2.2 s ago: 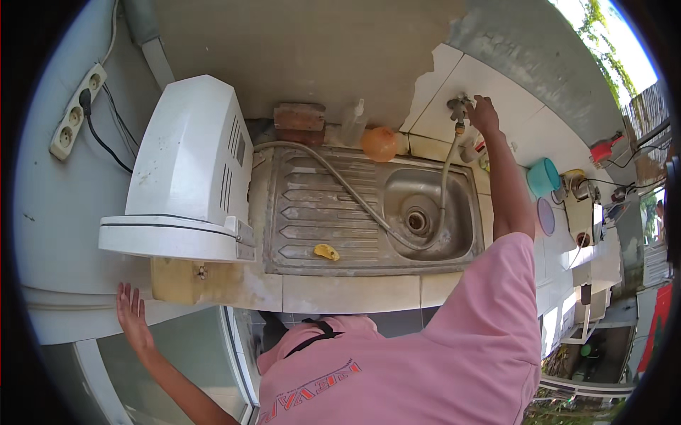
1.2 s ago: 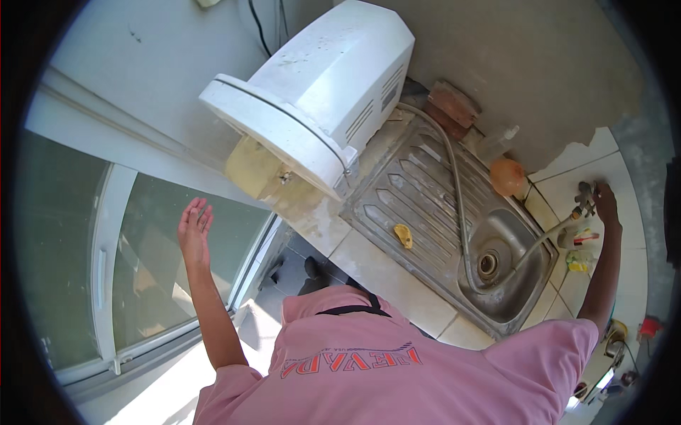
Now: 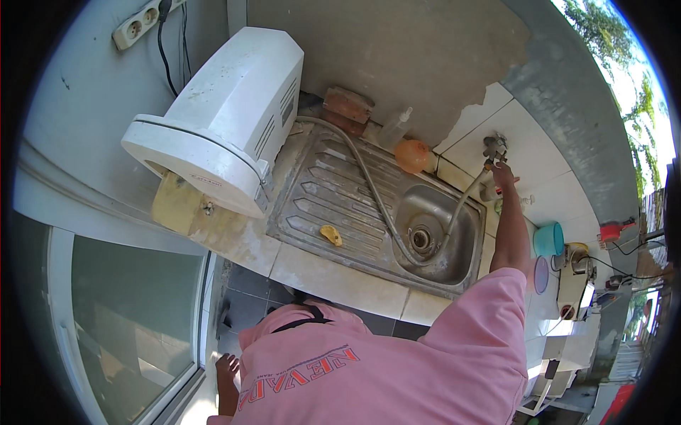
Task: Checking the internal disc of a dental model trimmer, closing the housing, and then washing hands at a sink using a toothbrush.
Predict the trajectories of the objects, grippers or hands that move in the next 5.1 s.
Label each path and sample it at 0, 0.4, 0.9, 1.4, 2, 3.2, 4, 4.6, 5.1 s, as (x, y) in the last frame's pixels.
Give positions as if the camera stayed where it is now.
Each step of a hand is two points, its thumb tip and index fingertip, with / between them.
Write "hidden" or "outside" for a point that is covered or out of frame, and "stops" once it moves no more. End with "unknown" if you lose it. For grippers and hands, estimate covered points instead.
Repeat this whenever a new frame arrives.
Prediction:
left hand: (225, 353)/(227, 352) (223, 336)/(224, 333) (168, 273)/(169, 265) (149, 162)/(157, 155) (176, 173)/(157, 156) stops
right hand: (491, 163)/(496, 163) (490, 177)/(495, 177) (437, 236)/(445, 230) (426, 191)/(429, 188) (196, 62)/(202, 61) (187, 148)/(190, 141) (188, 151)/(191, 146) (185, 150)/(194, 144) (167, 141)/(182, 147)

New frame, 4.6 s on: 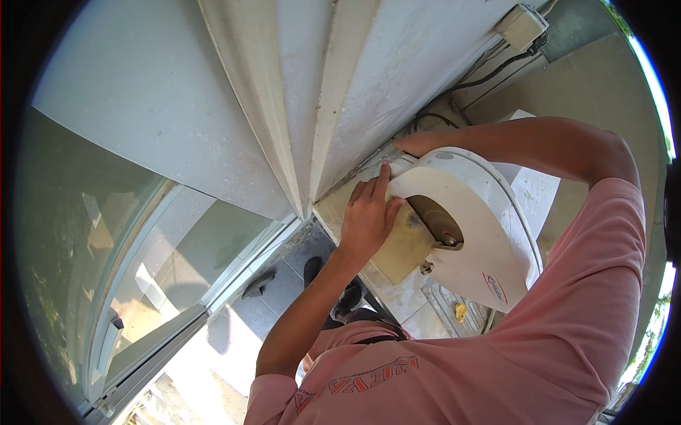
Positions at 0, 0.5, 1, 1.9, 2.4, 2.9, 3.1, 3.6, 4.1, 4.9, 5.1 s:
right hand: (397, 158)/(407, 157) (395, 140)/(404, 158) (397, 151)/(401, 162) (390, 145)/(402, 158) (399, 138)/(407, 150) (403, 137)/(401, 151) (398, 145)/(406, 151) (390, 146)/(398, 154) (388, 140)/(400, 156) (396, 144)/(400, 151) (400, 138)/(401, 152)

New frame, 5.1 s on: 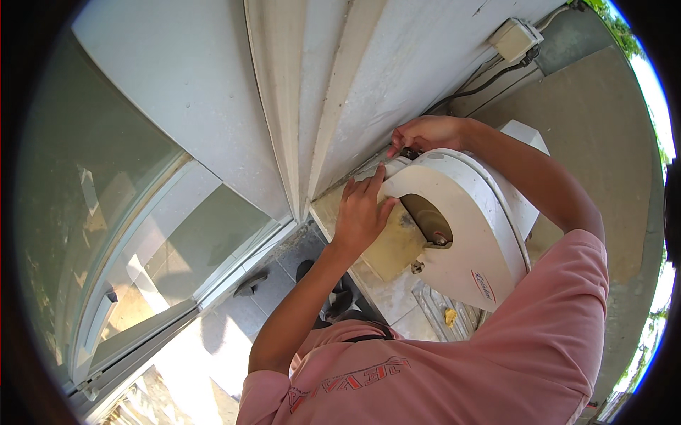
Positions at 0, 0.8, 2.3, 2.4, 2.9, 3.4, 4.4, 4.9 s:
white hinged trimmer cover with yellowish work table: (458, 227) (458, 227) (458, 227) (458, 227) (458, 227) (458, 227) (432, 261) (417, 304)
black star knob: (410, 153) (414, 154) (410, 156) (413, 157) (540, 174) (537, 177) (532, 184) (532, 184)
small metal washer: hidden hidden hidden hidden (526, 187) (524, 203) stops
left hand: (395, 200)/(382, 166) (394, 200)/(379, 166) (391, 202)/(378, 168) (393, 203)/(381, 167) (388, 198)/(375, 164) (384, 193)/(376, 174) (359, 237)/(338, 211) (339, 301)/(332, 269)
right hand: (396, 142)/(396, 156) (400, 159)/(395, 162) (394, 157)/(393, 165) (398, 159)/(402, 159) (527, 185)/(527, 183) (531, 181)/(534, 162) (569, 246)/(586, 235) (408, 353)/(424, 348)

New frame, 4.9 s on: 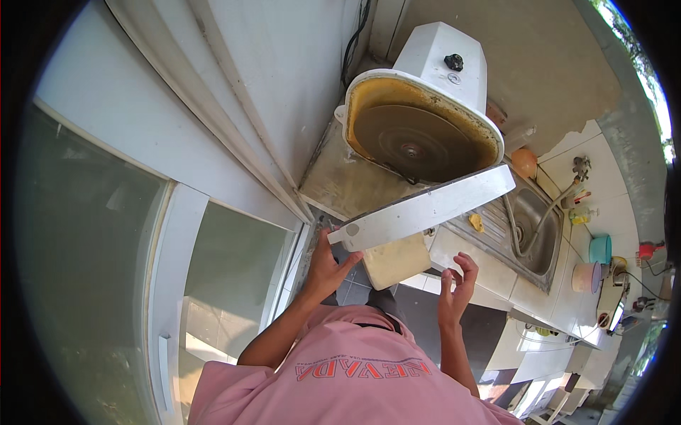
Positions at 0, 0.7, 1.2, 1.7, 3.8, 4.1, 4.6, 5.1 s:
white hinged trimmer cover with yellowish work table: (421, 216) (454, 242) (463, 237) (466, 239) (469, 241) (459, 238) (422, 173) (417, 147)
left hand: (361, 254)/(341, 231) (381, 302)/(379, 285) (389, 269)/(393, 262) (372, 175)/(375, 164) (391, 177)/(391, 162) (358, 192)/(362, 181) (313, 191)/(318, 178) (348, 168)/(326, 141)
right hand: (448, 270)/(460, 257) (451, 293)/(455, 284) (469, 297)/(467, 289) (471, 296)/(464, 291) (473, 299)/(464, 295) (456, 299)/(454, 294) (374, 251)/(396, 242) (397, 226)/(401, 223)

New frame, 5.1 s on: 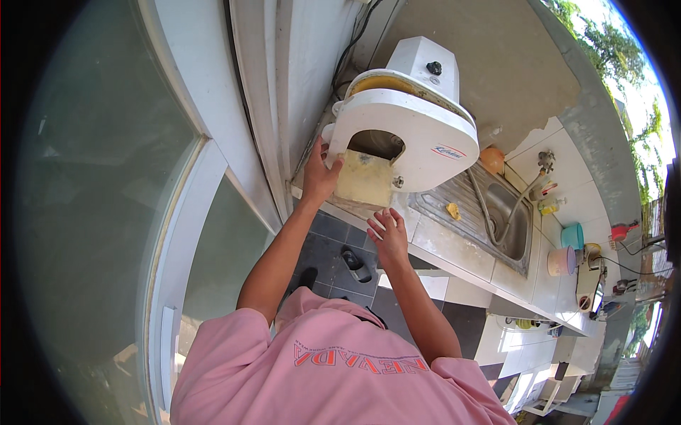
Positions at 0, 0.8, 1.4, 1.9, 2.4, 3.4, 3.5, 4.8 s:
left hand: (341, 159)/(321, 135) (377, 169)/(375, 156) (393, 169)/(386, 156) (394, 170)/(389, 156) unknown

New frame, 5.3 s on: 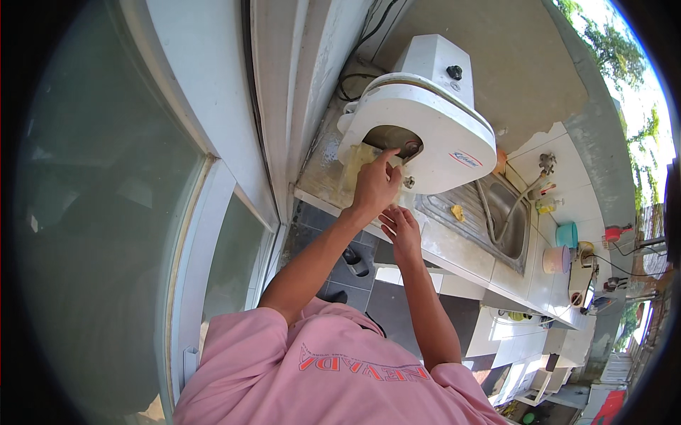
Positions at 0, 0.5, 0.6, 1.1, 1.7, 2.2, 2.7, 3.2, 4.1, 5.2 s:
left hand: (398, 168)/(397, 152) (334, 157)/(320, 141) (338, 153)/(322, 135) (340, 145)/(326, 129) (343, 149)/(328, 133) (351, 147)/(329, 122) (356, 144)/(333, 123) (353, 147)/(337, 129) (354, 134)/(336, 114) (348, 132)/(340, 113)
right hand: (396, 206)/(390, 208) (397, 210)/(389, 212) (396, 211)/(390, 212) (395, 216)/(393, 216) (400, 219)/(398, 219) (398, 215)/(395, 217) (399, 214)/(395, 217) (394, 222)/(396, 221) (392, 213)/(391, 213) (455, 234)/(455, 231)

